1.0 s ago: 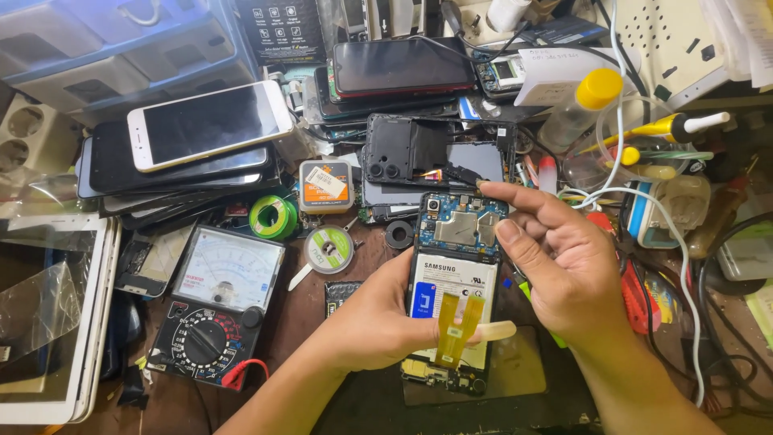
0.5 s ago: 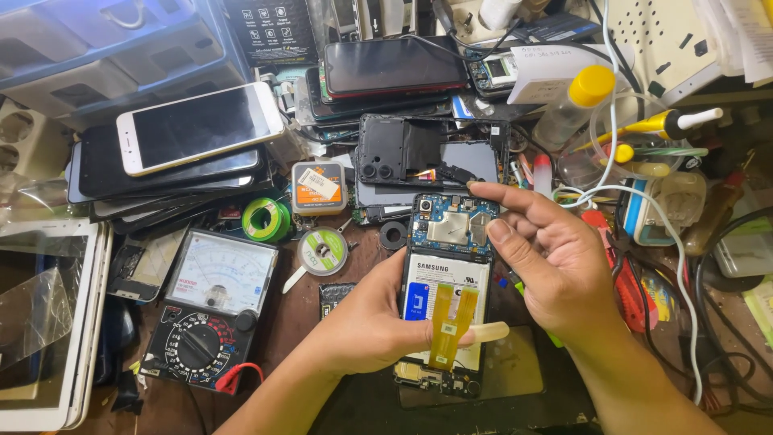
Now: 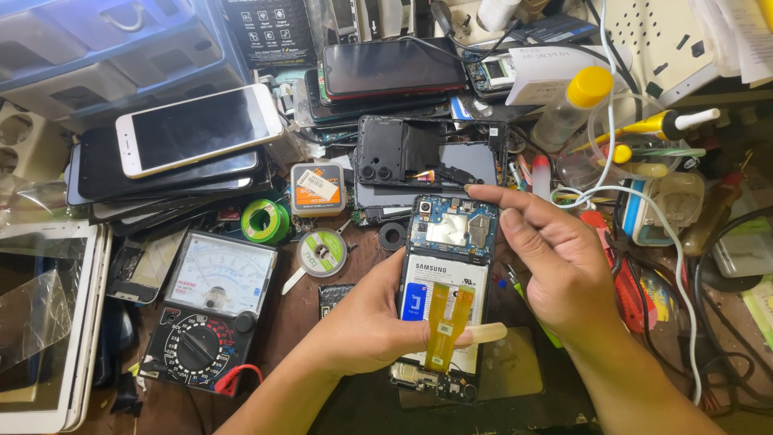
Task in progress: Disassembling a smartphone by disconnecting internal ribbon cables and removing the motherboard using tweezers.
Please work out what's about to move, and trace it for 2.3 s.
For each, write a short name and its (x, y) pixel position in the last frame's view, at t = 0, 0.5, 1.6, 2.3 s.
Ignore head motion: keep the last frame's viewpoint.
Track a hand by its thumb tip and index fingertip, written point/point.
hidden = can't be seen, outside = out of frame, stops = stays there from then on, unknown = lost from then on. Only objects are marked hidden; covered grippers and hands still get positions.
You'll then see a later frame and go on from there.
opened Samsung smartphone with exposed battery and motherboard: (443, 297) (445, 284) (423, 323) (416, 327)
left hand: (463, 338)/(460, 273) (442, 296)/(449, 241) (394, 366)/(370, 288) (386, 371)/(364, 292)
right hand: (504, 215)/(472, 192) (502, 222)/(483, 188) (476, 375)/(483, 265) (468, 375)/(471, 283)

